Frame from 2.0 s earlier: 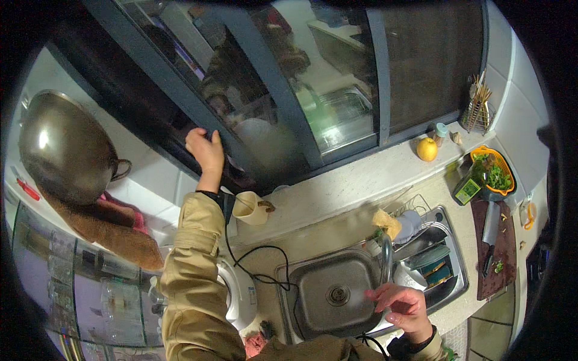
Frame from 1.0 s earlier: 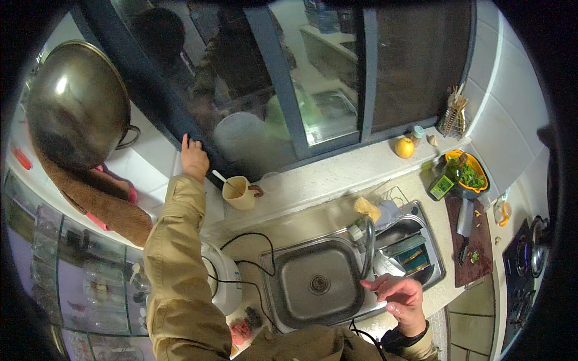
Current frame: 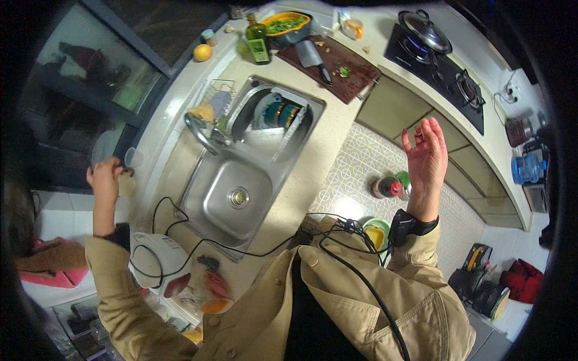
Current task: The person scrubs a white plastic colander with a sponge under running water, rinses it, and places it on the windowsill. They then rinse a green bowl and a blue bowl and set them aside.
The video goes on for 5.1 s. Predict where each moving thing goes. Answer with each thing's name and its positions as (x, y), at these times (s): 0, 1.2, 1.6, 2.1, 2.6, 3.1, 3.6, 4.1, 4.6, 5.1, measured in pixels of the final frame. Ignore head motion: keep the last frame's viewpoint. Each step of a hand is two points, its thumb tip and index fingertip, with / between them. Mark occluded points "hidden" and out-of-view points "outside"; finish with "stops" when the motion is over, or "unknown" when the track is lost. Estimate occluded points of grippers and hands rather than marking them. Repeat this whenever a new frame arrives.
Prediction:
stack of yellow and dark blue strainer baskets: (374, 237) (374, 237) (374, 237) (374, 239) (372, 243) (391, 227) (260, 230) (231, 264) (241, 270) (236, 277)
light green plastic colander: (377, 229) (377, 229) (377, 229) (378, 237) (375, 243) (406, 223) (384, 188) (342, 158) (324, 133) (327, 121)
left hand: (114, 168)/(114, 163) (330, 221)/(335, 210) (350, 228)/(351, 218) (362, 237)/(365, 227) (358, 239)/(356, 234) (364, 229)/(365, 223) (242, 252)/(242, 242) (229, 285)/(219, 282) (237, 280)/(224, 280) (343, 185)/(335, 176)
right hand: (429, 129)/(431, 121) (467, 252)/(469, 249) (457, 252)/(460, 248) (435, 264)/(438, 261) (431, 264)/(433, 262) (421, 244)/(425, 232) (424, 209)/(423, 197) (394, 172)/(389, 158) (368, 147)/(367, 133) (370, 139)/(367, 139)

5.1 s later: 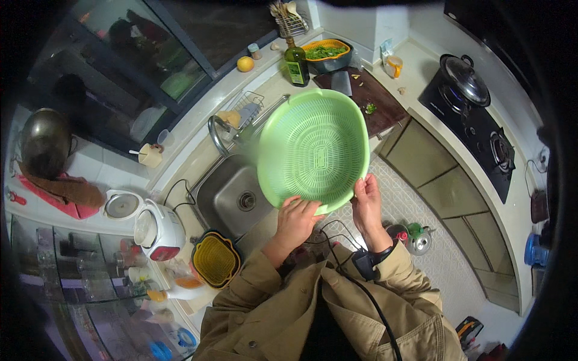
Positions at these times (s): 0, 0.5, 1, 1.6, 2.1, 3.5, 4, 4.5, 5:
light green plastic colander: (314, 152) (247, 150) (262, 151) (259, 159) (189, 171) (405, 77) (410, 88) (319, 97) (305, 96)
light blue plastic basin: hidden (342, 160) (352, 157) (358, 158) (333, 155) (429, 221) (428, 224) (414, 190) (399, 181)
left hand: (320, 214)/(315, 204) (208, 189)/(217, 179) (229, 183)/(238, 174) (234, 180)/(245, 171) (193, 193)/(201, 182) (382, 99)/(385, 91) (388, 106)/(389, 101) (310, 139)/(307, 131) (285, 121)/(281, 106)
right hand: (357, 178)/(356, 177) (376, 182)/(376, 185) (386, 184)/(387, 188) (386, 198)/(394, 194) (382, 205)/(391, 190) (432, 265)/(440, 256) (431, 269)/(440, 259) (433, 236)/(438, 223) (427, 228)/(433, 212)

